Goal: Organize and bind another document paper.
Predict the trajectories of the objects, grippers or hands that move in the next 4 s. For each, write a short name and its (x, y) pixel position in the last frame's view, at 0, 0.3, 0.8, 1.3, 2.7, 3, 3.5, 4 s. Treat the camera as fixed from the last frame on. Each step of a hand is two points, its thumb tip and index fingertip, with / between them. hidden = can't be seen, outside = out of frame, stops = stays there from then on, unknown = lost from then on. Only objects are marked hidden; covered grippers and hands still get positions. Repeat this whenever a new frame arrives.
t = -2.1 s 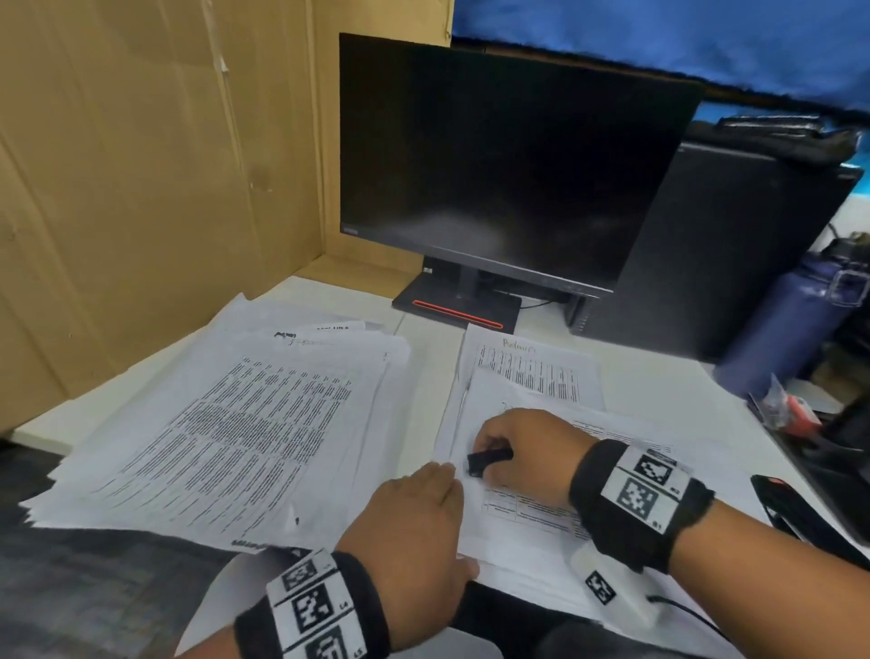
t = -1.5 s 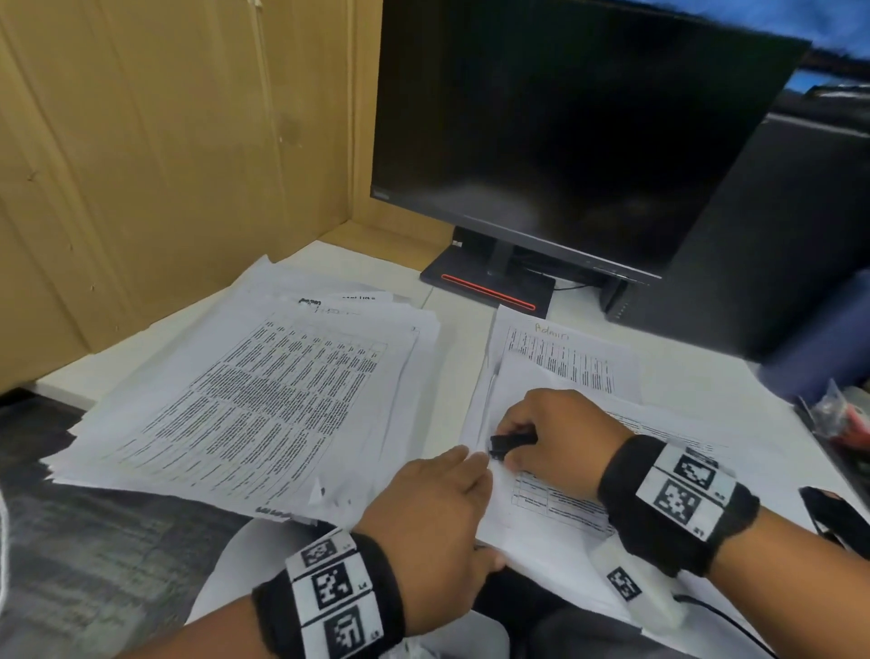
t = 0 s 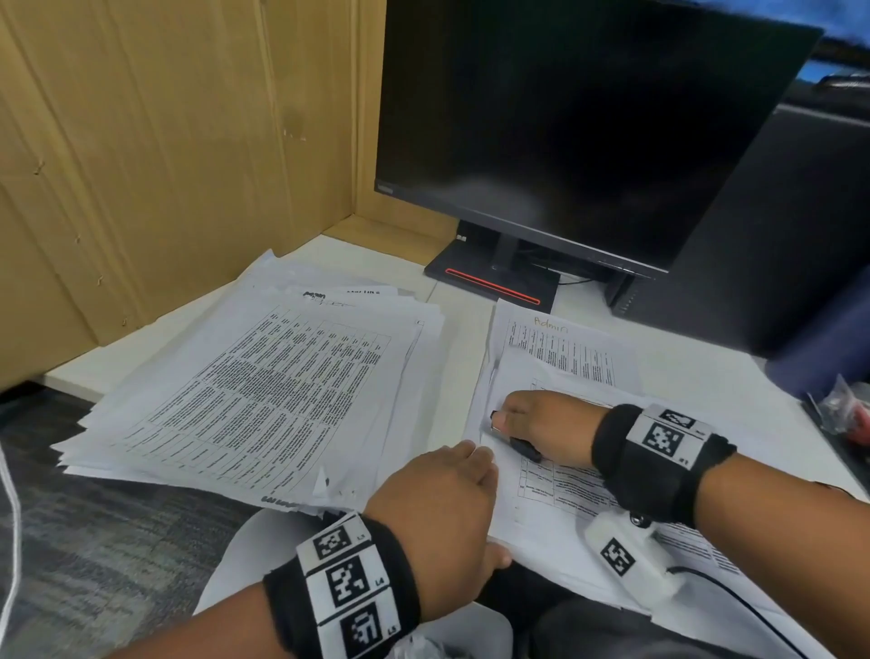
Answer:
small black staple remover: (518, 442) (536, 433) hidden hidden (588, 427) (588, 427) (593, 425) (727, 426)
set of printed sheets with handwritten 'Task List': (639, 496) (639, 496) (639, 496) (652, 504) (648, 498) (649, 494) (647, 504) (652, 454)
left hand: (510, 543)/(490, 469) (516, 552)/(487, 476) (540, 582)/(502, 459) (507, 440)/(515, 440) (486, 464)/(493, 455) (492, 464)/(499, 456) (506, 474)/(512, 466) (484, 412)/(523, 402)
right hand: (493, 415)/(508, 432) (511, 429)/(522, 430) (496, 430)/(495, 436) (510, 410)/(522, 418) (507, 612)/(491, 615) (503, 642)/(496, 641) (603, 443)/(587, 398) (742, 446)/(743, 440)

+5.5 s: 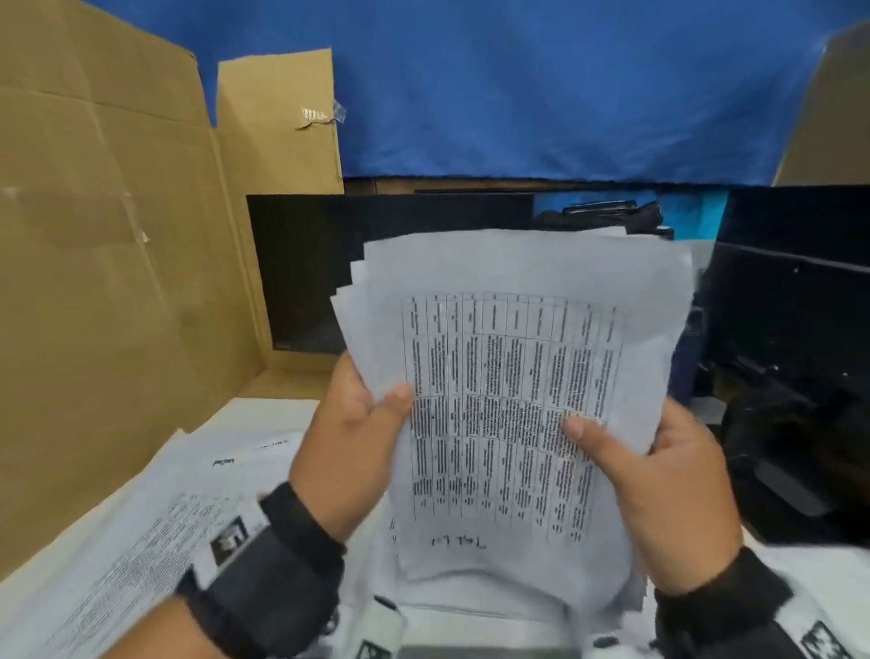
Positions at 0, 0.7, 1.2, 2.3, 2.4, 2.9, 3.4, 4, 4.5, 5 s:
set of printed sheets with handwritten 'Task List': (506, 414) (506, 416) (490, 439) (460, 405) (456, 443) (468, 449) (473, 448) (463, 502) (508, 442) (465, 400)
left hand: (408, 383)/(406, 336) (401, 384)/(409, 343) (430, 424)/(395, 366) (382, 389)/(392, 370) (379, 412)/(388, 397) (389, 445)/(402, 423) (391, 437)/(408, 427) (424, 429)/(442, 440) (375, 408)/(266, 321) (390, 399)/(399, 380)
right hand: (569, 426)/(587, 380) (607, 402)/(623, 379) (548, 440)/(592, 355) (555, 307)/(539, 243) (541, 336)/(532, 264) (569, 324)/(589, 275) (584, 290)/(561, 307) (488, 398)/(450, 316) (582, 388)/(588, 418) (525, 444)/(518, 418)

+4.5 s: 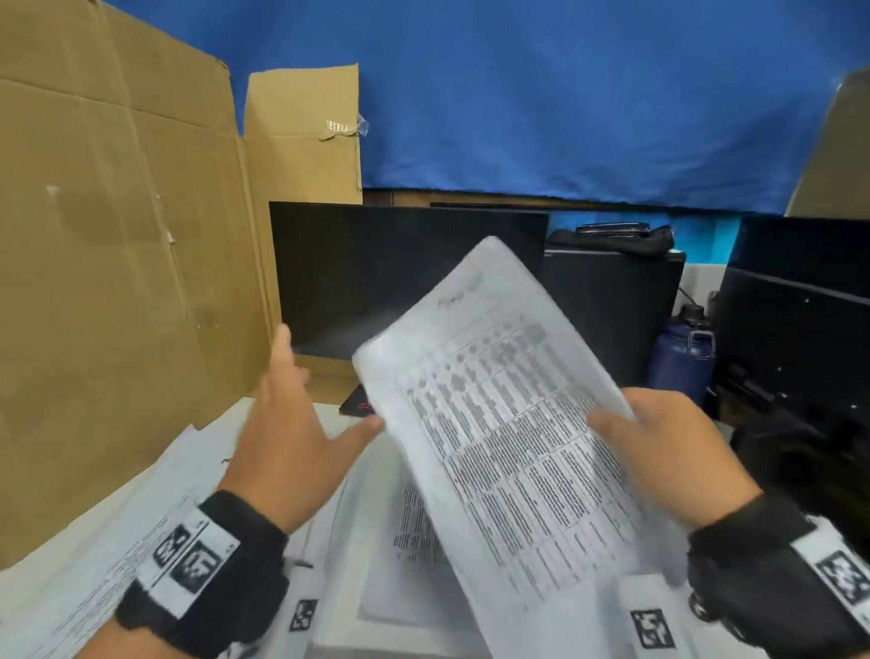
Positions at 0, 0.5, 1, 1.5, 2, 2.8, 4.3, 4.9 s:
black stapler with orange tab: (719, 566) (719, 566) (719, 566) (719, 566) hidden hidden (697, 476) (667, 504)
set of printed sheets with handwritten 'Task List': (517, 455) (477, 413) (475, 457) (476, 460) (452, 458) (467, 456) (474, 591) (511, 648)
left hand: (390, 415)/(289, 325) (404, 407)/(414, 389) (392, 422)/(408, 396) (382, 429)/(406, 414) (391, 436)/(412, 450) (386, 426)/(408, 412) (402, 535)/(396, 580) (444, 585)/(431, 626)
right hand: (592, 406)/(597, 436) (534, 458)/(528, 433) (558, 387)/(554, 371) (555, 392)/(573, 366) (379, 336)/(376, 318) (454, 313)/(472, 326) (675, 458)/(689, 442) (694, 453)/(651, 449)

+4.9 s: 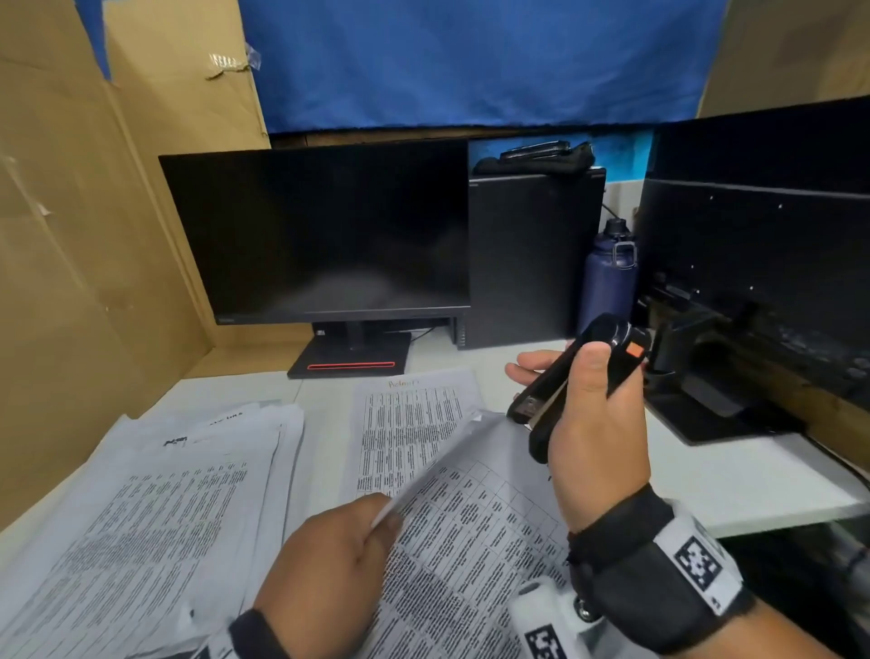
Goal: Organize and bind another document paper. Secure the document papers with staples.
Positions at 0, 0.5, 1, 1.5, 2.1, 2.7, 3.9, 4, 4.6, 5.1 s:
small black staple remover: (550, 416) (550, 416) (550, 416) (550, 416) (550, 416) (550, 416) (532, 400) (523, 390) (484, 379) (544, 391)
black stapler with orange tab: (576, 383) (574, 391) (560, 401) (564, 384) (628, 452) (642, 457) hidden hidden hidden hidden
set of printed sheets with handwritten 'Task List': (469, 550) (472, 561) (480, 568) (483, 584) (423, 453) (428, 452) (402, 413) stops
set of printed table sheets with bold corner label: (147, 537) (147, 537) (147, 537) (147, 537) (147, 537) (147, 537) (154, 555) (148, 545) (79, 394) (430, 496)
left hand: (398, 508)/(388, 545) (410, 525)/(388, 569) (420, 529)/(399, 578) (434, 535)/(415, 585) (330, 431)/(342, 419) (363, 409)/(361, 419) (133, 495)/(93, 465) (120, 470)/(94, 449) (135, 299)/(74, 235) (342, 421)/(311, 372)
right hand: (597, 332)/(565, 341) (604, 351)/(555, 360) (596, 367)/(548, 371) (532, 371)/(536, 395) (596, 430)/(613, 435) (618, 424)/(646, 448) (529, 396)/(530, 406) (516, 387)/(514, 385) (441, 393)/(440, 379) (516, 405)/(515, 380)

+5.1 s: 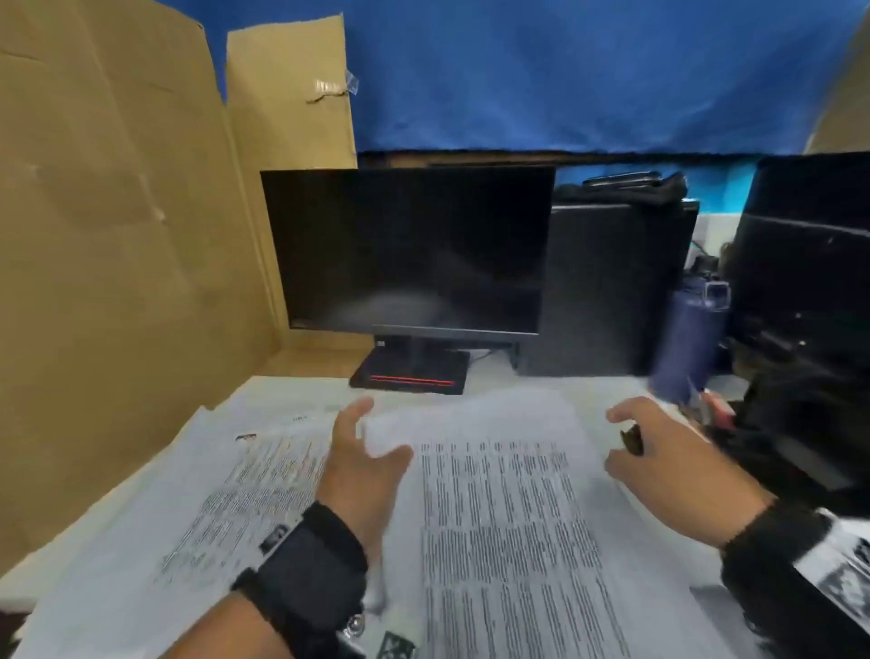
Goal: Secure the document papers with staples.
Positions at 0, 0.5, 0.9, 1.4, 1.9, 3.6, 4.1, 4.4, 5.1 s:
small black staple remover: (633, 440) (476, 471) (471, 498) (455, 502) (444, 503) (479, 487) (603, 472) (606, 469) (612, 464)
set of printed table sheets with bold corner label: (503, 537) (512, 558) (504, 564) (529, 570) stops
left hand: (414, 443)/(388, 390) (436, 500)/(422, 483) (443, 538)/(440, 527) (446, 572)/(443, 520) (448, 568)/(450, 519) (451, 572)/(444, 527) stops
right hand: (598, 450)/(597, 422) (479, 490)/(467, 479) (476, 516)/(469, 508) (458, 515)/(451, 506) (449, 509)/(456, 505) (467, 462)/(474, 482) (598, 457)/(610, 462) (478, 439)/(474, 450) (436, 454)/(437, 457)

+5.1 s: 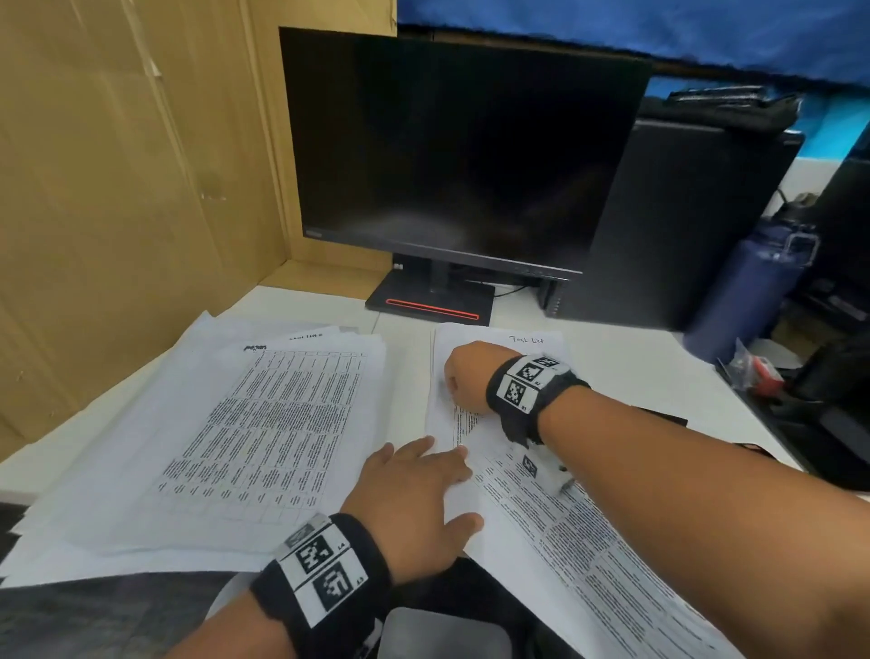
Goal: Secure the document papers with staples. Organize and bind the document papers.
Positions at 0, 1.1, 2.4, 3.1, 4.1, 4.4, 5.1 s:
set of printed table sheets with bold corner label: (585, 537) (585, 537) (585, 537) (613, 525) (684, 366) (725, 335) (679, 381)
left hand: (482, 512)/(472, 457) (478, 516)/(470, 469) (482, 520)/(468, 469) (483, 508)/(460, 446) (498, 371)/(511, 328) (512, 324)/(538, 289) (513, 349)/(524, 312)
right hand: (462, 388)/(461, 391) outside (712, 437)/(698, 409) (638, 462)/(642, 422) (730, 356)/(732, 323) (721, 374)/(761, 327) (686, 395)/(742, 320)

